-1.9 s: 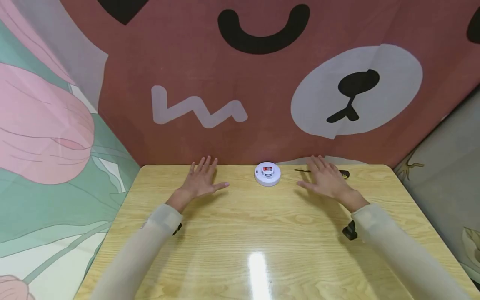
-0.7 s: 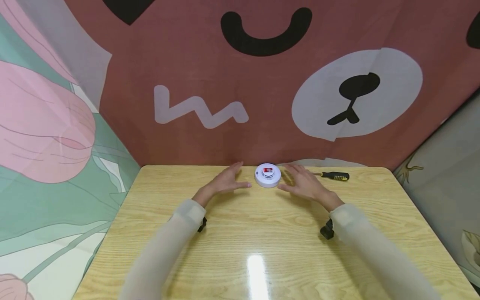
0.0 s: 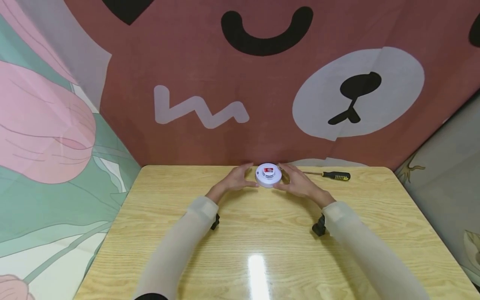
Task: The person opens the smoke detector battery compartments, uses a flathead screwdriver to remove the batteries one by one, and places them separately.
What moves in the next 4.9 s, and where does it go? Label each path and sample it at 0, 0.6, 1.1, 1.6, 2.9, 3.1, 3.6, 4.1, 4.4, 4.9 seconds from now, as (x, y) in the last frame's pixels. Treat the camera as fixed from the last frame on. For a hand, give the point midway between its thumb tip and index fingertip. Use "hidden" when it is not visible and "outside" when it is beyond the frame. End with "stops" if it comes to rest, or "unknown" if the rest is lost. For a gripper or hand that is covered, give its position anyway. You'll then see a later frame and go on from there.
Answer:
white round smoke detector: (269, 174) (269, 174) (269, 174) (268, 175) (267, 188) stops
left hand: (258, 174) (264, 174) (265, 174) (265, 176) (264, 188) (264, 191) (264, 193) (265, 192) stops
right hand: (278, 175) (277, 175) (276, 176) (276, 177) (274, 189) (274, 192) (273, 196) (273, 197) (273, 195) (273, 191)

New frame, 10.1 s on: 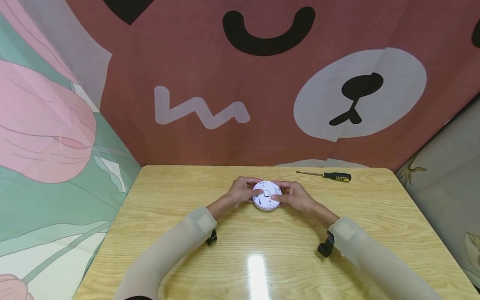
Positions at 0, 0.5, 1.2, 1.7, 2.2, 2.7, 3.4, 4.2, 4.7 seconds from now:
white mounting plate: (266, 193) (266, 193) (266, 193) (267, 194) (267, 193) (267, 193) (268, 189) (288, 187) (307, 188)
right hand: (273, 190) (273, 189) (273, 189) (272, 188) (268, 195) (268, 195) (269, 190) (289, 188) (309, 189)

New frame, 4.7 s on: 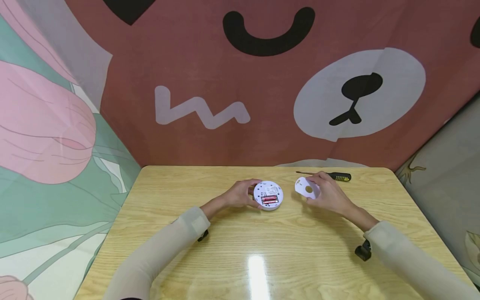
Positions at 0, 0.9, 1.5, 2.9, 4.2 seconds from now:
white mounting plate: (307, 188) (338, 196) (348, 200) stops
right hand: (309, 189) (339, 199) (348, 202) (334, 177) (328, 177)

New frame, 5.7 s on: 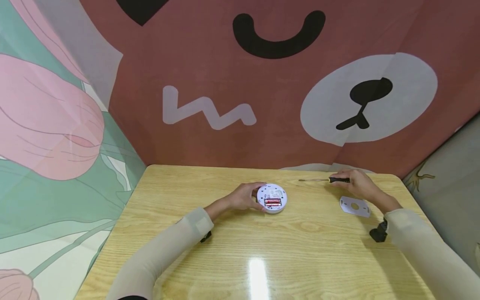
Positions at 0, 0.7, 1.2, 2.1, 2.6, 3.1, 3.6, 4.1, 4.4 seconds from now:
black and yellow screwdriver: (334, 180) (332, 179) (325, 180) (318, 183) (313, 185) (308, 186) (302, 187) (299, 186) (297, 187)
right hand: (334, 181) (332, 180) (326, 183) (318, 188) (314, 189) (311, 190) (310, 189) (309, 186) (307, 187)

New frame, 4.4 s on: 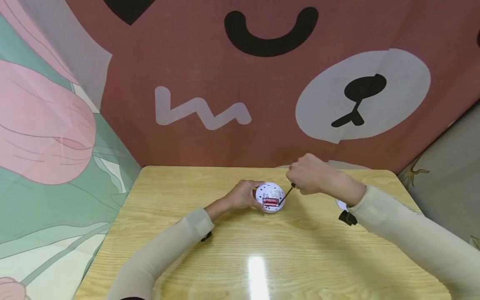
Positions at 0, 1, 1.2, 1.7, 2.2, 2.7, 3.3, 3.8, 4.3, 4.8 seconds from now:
black and yellow screwdriver: (293, 185) (303, 184) (306, 186) (311, 190) (313, 195) (314, 198) (313, 202) stops
right hand: (303, 186) (308, 189) (308, 191) (311, 193) (313, 197) (312, 199) stops

